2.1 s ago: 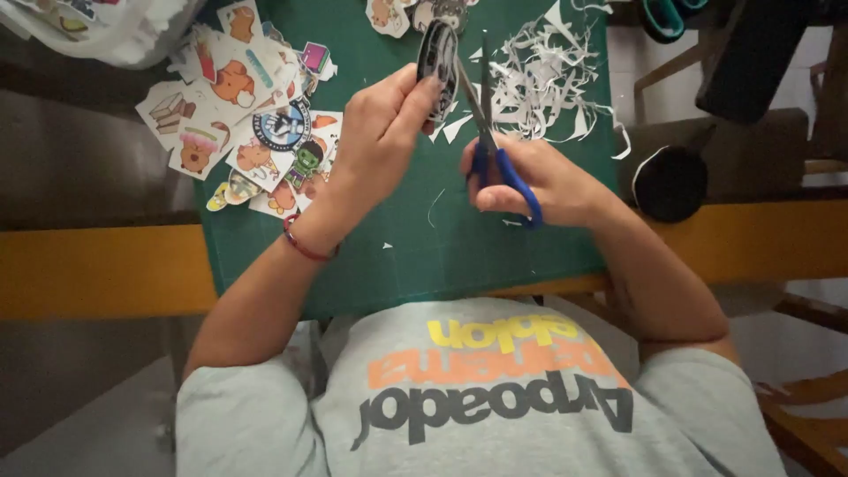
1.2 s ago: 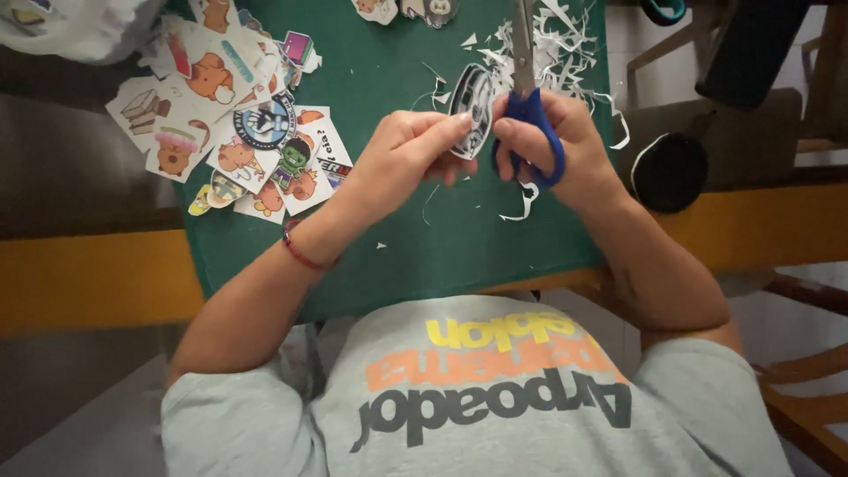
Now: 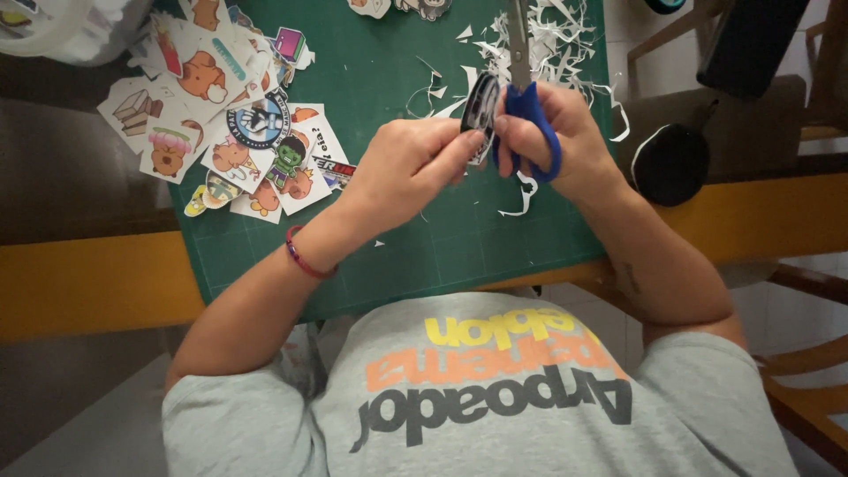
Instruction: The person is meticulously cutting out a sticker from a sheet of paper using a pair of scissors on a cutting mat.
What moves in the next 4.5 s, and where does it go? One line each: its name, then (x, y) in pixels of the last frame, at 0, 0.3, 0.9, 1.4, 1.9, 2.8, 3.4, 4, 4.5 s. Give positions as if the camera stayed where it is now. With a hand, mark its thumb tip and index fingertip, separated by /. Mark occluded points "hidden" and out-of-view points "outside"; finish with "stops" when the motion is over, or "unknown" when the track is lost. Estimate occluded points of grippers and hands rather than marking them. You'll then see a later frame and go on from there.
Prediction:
blue-handled scissors: (522, 90) (541, 77) (530, 89) (491, 114) (466, 139) (469, 137) (472, 136) stops
black and white sticker: (482, 111) (497, 96) (485, 106) (435, 86) (439, 89) stops
left hand: (476, 137)/(447, 177) (487, 151)/(461, 167) (461, 147)/(470, 170) (432, 83)/(416, 124) (436, 87)/(409, 129) (435, 89)/(441, 133) stops
right hand: (497, 125)/(495, 131) (510, 105)/(512, 119) (498, 120)/(501, 123) (468, 160)/(474, 152) (454, 197)/(454, 176) (447, 191)/(456, 172) (453, 194)/(460, 171) (449, 192)/(458, 171) (452, 190)/(465, 170)

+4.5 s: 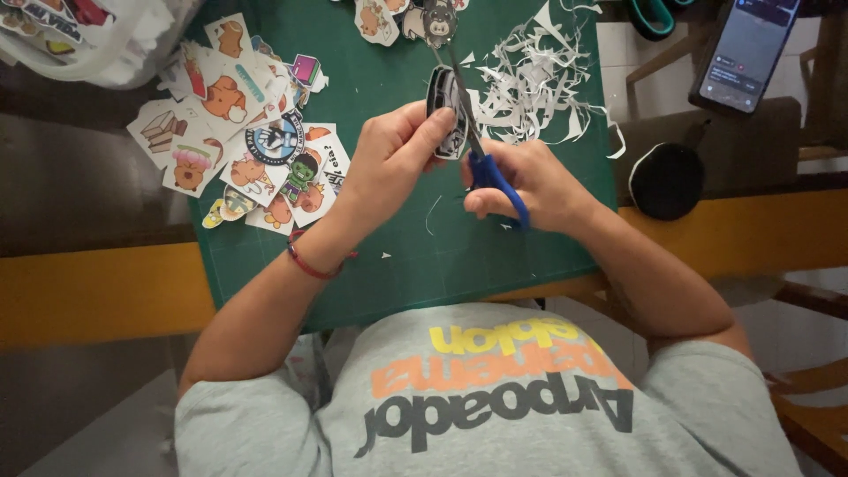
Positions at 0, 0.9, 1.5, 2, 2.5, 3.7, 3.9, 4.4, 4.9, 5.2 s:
black and white sticker: (448, 113) (451, 127) (454, 129) (459, 133) (459, 131) (454, 133) (448, 132) (441, 128) (442, 140) (442, 140)
left hand: (445, 114)/(445, 154) (439, 106)/(410, 144) (438, 110)/(438, 143) (441, 110)/(439, 152) (443, 112)/(446, 149) (439, 112)/(439, 146) (440, 108)/(438, 139) (433, 102)/(441, 129) (444, 115)/(444, 131) (444, 116)/(446, 132)

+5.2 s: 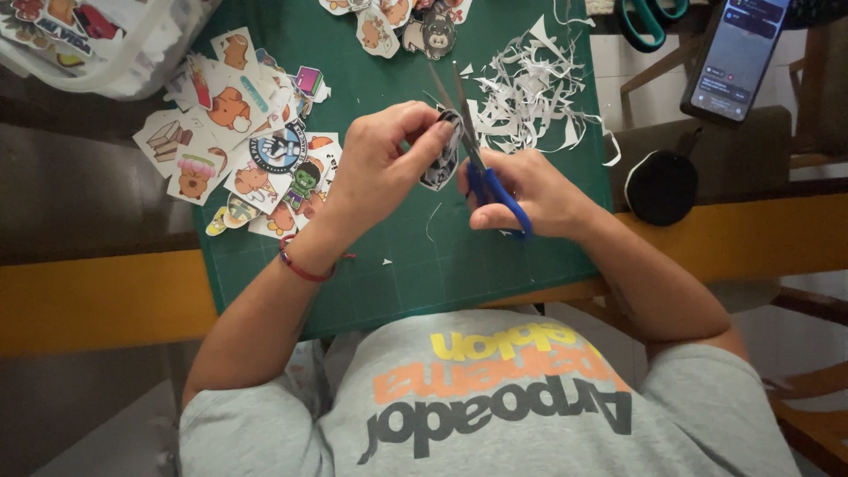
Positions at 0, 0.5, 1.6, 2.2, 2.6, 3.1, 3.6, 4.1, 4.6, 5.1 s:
blue-handled scissors: (474, 160) (475, 160) (475, 161) (474, 161) (473, 162) (475, 160) (475, 158) (489, 147) (482, 148) (483, 153)
black and white sticker: (443, 148) (442, 149) (433, 147) (440, 145) (438, 146) (441, 149) (438, 144) (437, 113) (433, 117) (431, 117)
left hand: (444, 125)/(447, 140) (445, 124)/(445, 142) (439, 124)/(435, 141) (443, 124)/(449, 138) (441, 125)/(444, 138) (446, 128)/(451, 142) (442, 128)/(445, 141) (450, 131)/(439, 149) (441, 115)/(429, 159) (438, 116)/(426, 161)

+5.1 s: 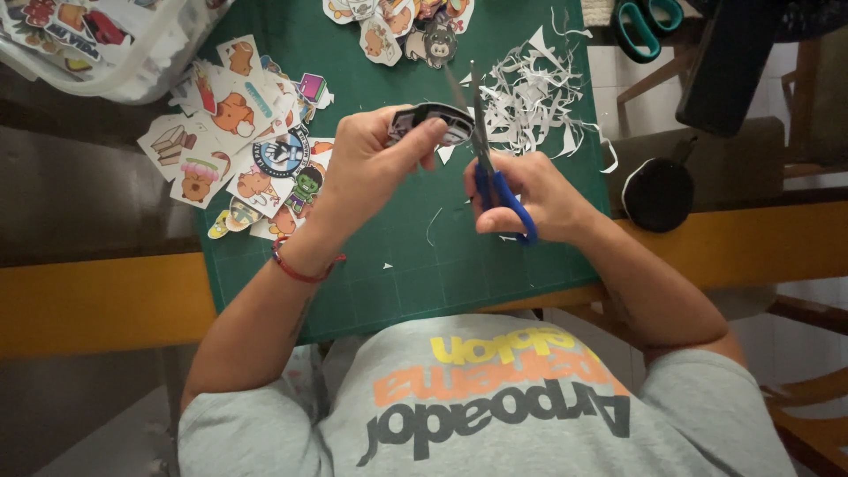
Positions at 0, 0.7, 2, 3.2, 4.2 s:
left hand: (440, 123)/(428, 167) (456, 126)/(441, 174) (430, 114)/(419, 149) (433, 117)/(428, 143) (440, 120)/(429, 155)

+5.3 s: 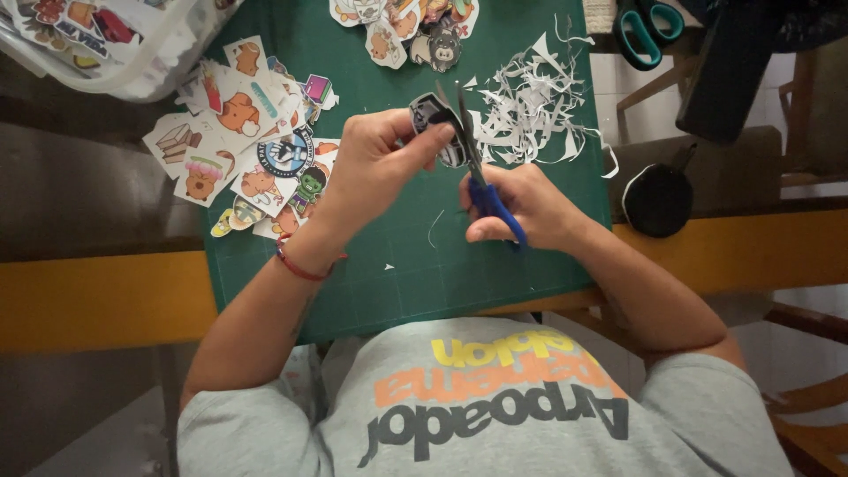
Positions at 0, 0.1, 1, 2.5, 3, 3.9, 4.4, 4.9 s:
black and white sticker: (439, 130) (440, 133) (448, 144) (451, 142) (443, 140) (446, 147) (455, 150) (458, 148)
left hand: (447, 131)/(431, 166) (448, 133)/(434, 166) (457, 146)/(440, 176) (449, 132)/(445, 160) (444, 121)/(444, 139) (449, 130)/(447, 148) (454, 138)/(449, 157) (460, 136)/(446, 166)

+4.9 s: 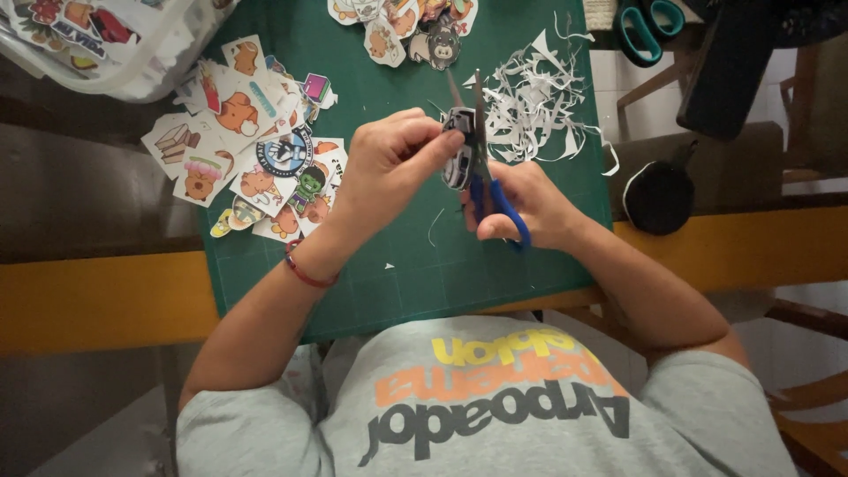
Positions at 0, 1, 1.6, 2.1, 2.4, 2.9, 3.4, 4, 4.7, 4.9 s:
black and white sticker: (458, 147) (467, 151) (460, 145) (442, 133) (448, 142) (443, 134) (444, 134) (444, 136) (431, 135) (429, 134)
left hand: (460, 135)/(446, 165) (462, 137)/(448, 173) (461, 134)/(446, 165) (440, 117)/(447, 128) (446, 121)/(449, 135) (441, 119)/(445, 132) (442, 118)/(442, 134) (447, 124)/(446, 137) (441, 118)/(440, 131) (441, 120)/(439, 129)

